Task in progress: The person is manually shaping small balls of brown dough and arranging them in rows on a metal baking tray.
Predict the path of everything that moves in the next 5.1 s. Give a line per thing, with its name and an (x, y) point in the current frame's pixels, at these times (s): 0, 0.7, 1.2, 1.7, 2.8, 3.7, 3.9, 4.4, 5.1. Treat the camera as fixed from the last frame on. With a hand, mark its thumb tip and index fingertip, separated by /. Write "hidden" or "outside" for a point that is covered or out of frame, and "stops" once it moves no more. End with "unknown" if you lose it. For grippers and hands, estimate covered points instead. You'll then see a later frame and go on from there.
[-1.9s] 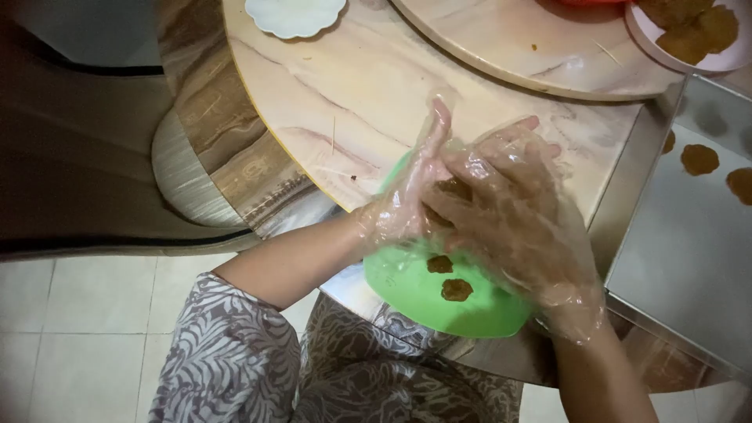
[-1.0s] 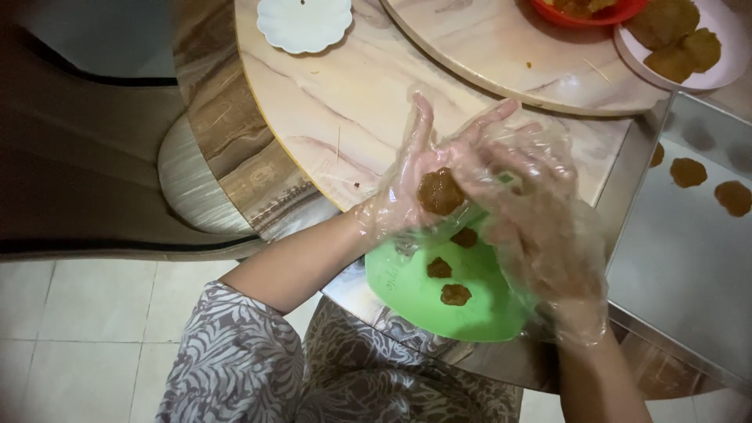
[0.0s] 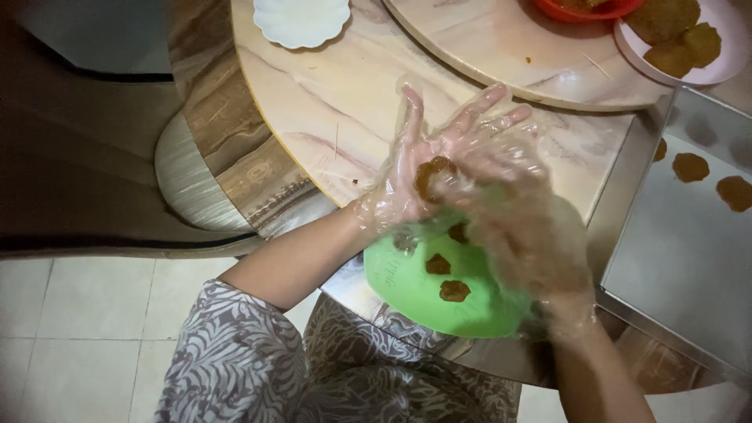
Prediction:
brown dough piece: (435, 180) (448, 188) (447, 192) (441, 197) (450, 203) (452, 199) (442, 195) (454, 189) (477, 208)
left hand: (406, 86)/(502, 87) (418, 96)/(514, 105) (459, 172)/(491, 107) (421, 100)/(518, 113) (440, 101)/(521, 124) (435, 104)/(515, 130) (435, 103)/(518, 121) (429, 103)/(516, 119) (479, 115)/(561, 149)
right hand: (474, 218)/(446, 187) (438, 214)/(427, 193) (491, 175)/(487, 167) (464, 185)/(457, 165) (479, 180)/(510, 127) (462, 200)/(492, 140) (438, 203)/(429, 193) (458, 177)/(446, 177) (486, 194)/(471, 172)

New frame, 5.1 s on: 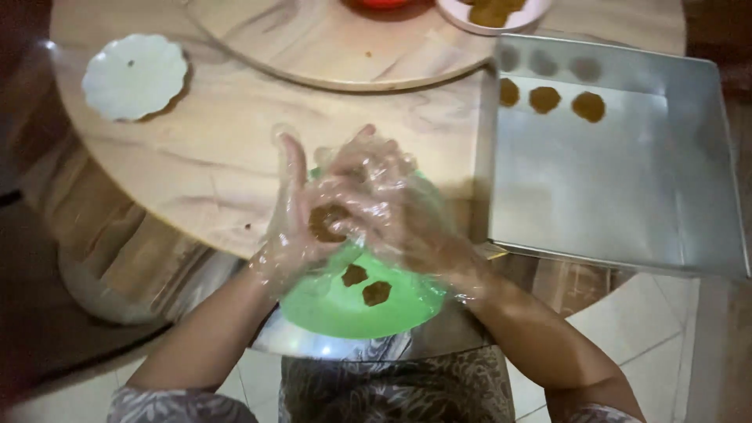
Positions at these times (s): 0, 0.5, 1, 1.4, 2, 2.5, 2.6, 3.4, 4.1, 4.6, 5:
brown dough piece: (329, 223) (339, 228) (335, 229) (351, 222) (360, 200) (361, 203) (338, 208) (331, 204) (359, 201) (689, 105) (647, 117)
left hand: (287, 140)/(387, 138) (309, 133)/(394, 134) (300, 123)/(384, 124) (271, 113)/(343, 104) (305, 137)/(375, 139) (305, 141)/(374, 149) (304, 137)/(376, 146) (287, 129)/(361, 139) (208, 91)/(287, 78) (234, 87)/(307, 80) (228, 80)/(300, 72)
right hand: (327, 209)/(313, 191) (345, 205)/(336, 164) (348, 203)/(327, 195) (362, 215)/(376, 175) (349, 201)/(348, 180) (359, 188)/(348, 189) (340, 191)/(324, 193) (327, 201)/(329, 179) (358, 185)/(355, 174) (672, 97)/(661, 100) (666, 112)/(639, 110)

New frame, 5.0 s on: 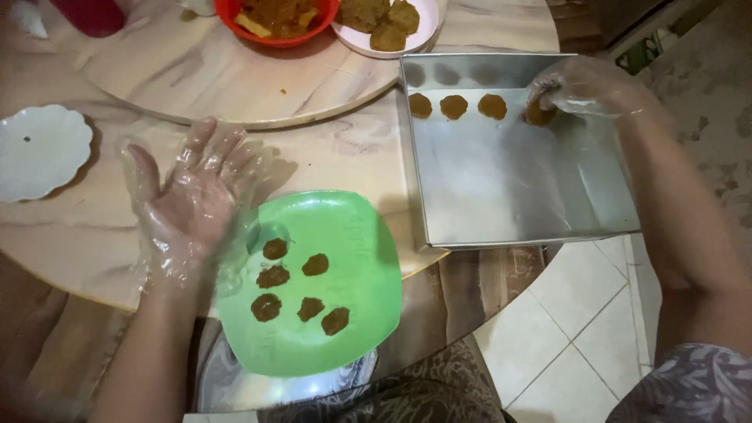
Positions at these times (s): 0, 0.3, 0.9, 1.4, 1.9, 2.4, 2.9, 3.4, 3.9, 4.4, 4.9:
brown dough piece: (315, 266) (315, 266) (315, 266) (315, 266) (315, 266) (315, 266) (306, 268) (289, 208) (282, 244) (301, 245) hidden
left hand: (130, 147)/(209, 124) (136, 142)/(212, 123) (136, 138)/(211, 120) (139, 136)/(208, 122) (144, 138)/(213, 121) (120, 150)/(196, 128) (128, 161)/(213, 139) (198, 167)/(279, 152) (223, 161)/(294, 143) (229, 183)/(309, 163) (237, 171)/(290, 168)
right hand: (551, 104)/(532, 105) (538, 94)/(525, 90) (537, 106)/(518, 99) (497, 106)/(484, 102) (516, 93)/(499, 78) (273, 219)/(278, 178) (293, 288)/(270, 299) (257, 229)/(247, 222) (289, 240)/(272, 235) (298, 230)/(271, 230) (291, 229)/(265, 224)

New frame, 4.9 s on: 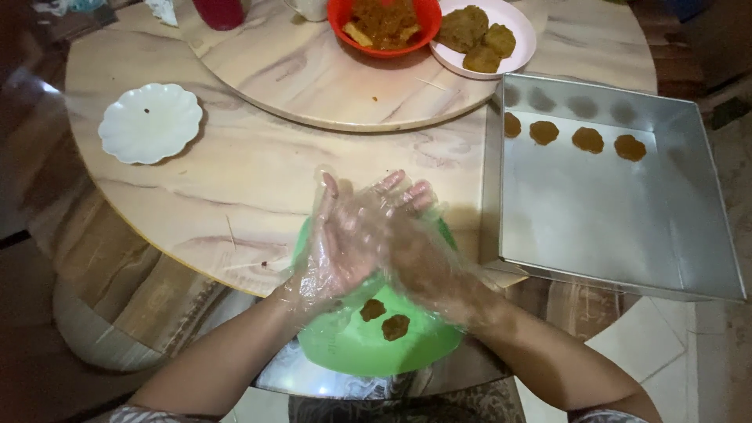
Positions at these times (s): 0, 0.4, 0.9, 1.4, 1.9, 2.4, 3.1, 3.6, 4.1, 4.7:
brown dough piece: hidden hidden hidden (375, 246) (377, 239) (363, 244) (354, 235) (348, 228) (345, 228) (339, 219)
left hand: (340, 172)/(388, 177) (342, 229)/(360, 179) (303, 173)/(394, 172) (321, 181)/(386, 174) (342, 168)/(400, 187) (311, 181)/(390, 169) (297, 170)/(385, 164) (280, 166)/(364, 149) (271, 165)/(358, 144) (260, 166)/(349, 136)
right hand: (375, 234)/(352, 225) (372, 233)/(343, 224) (365, 263)/(335, 252) (368, 259)/(347, 237) (377, 231)/(363, 227) (349, 263)/(360, 243) (387, 251)/(332, 245) (367, 253)/(349, 214) (375, 249)/(352, 236) (411, 221)/(360, 212)

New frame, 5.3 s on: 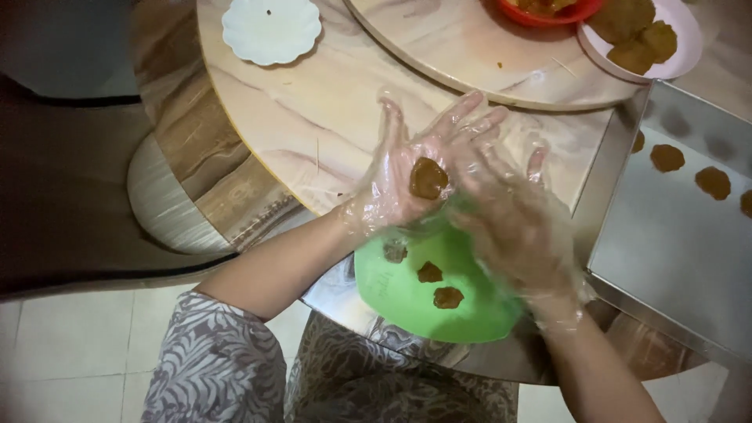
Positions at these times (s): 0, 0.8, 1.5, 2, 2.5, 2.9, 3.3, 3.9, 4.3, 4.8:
brown dough piece: (428, 179) (433, 196) (426, 186) (429, 191) (420, 191) (422, 188) (424, 191) (428, 202) (431, 209) (426, 197)
left hand: (388, 96)/(481, 94) (396, 110)/(492, 113) (382, 105)/(483, 103) (392, 109)/(492, 109) (384, 109)/(481, 106) (379, 107)/(475, 104) (385, 113)/(477, 112) (398, 106)/(490, 107) (425, 118)/(501, 142) (415, 114)/(496, 132)
right hand: (464, 207)/(453, 173) (468, 211)/(477, 185) (448, 206)/(442, 182) (507, 214)/(499, 200) (498, 224)/(476, 203) (504, 221)/(476, 188) (483, 249)/(463, 235) (444, 220)/(415, 180) (448, 216)/(437, 185) (423, 242)/(428, 195)

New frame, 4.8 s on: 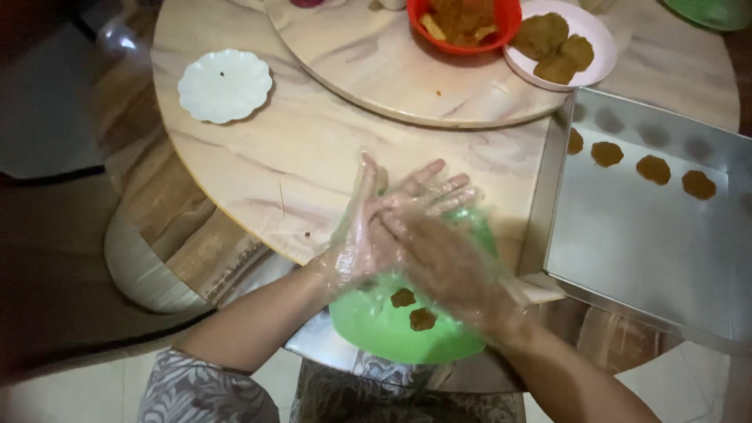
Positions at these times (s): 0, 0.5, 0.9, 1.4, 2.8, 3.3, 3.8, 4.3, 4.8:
brown dough piece: (384, 228) (379, 218) (371, 220) (387, 230) hidden hidden hidden hidden (386, 211)
left hand: (360, 155)/(440, 158) (336, 154)/(421, 140) (330, 157)/(415, 141) (354, 152)/(429, 154) (343, 154)/(431, 144) (335, 150)/(423, 138) (372, 175)/(450, 174) (345, 165)/(429, 149) (341, 150)/(431, 144)
right hand: (385, 273)/(381, 228) (365, 295)/(362, 208) (365, 307)/(357, 216) (392, 264)/(374, 216) (375, 286)/(365, 236) (380, 278)/(373, 220) (399, 260)/(398, 250) (394, 260)/(412, 211) (366, 296)/(358, 221)

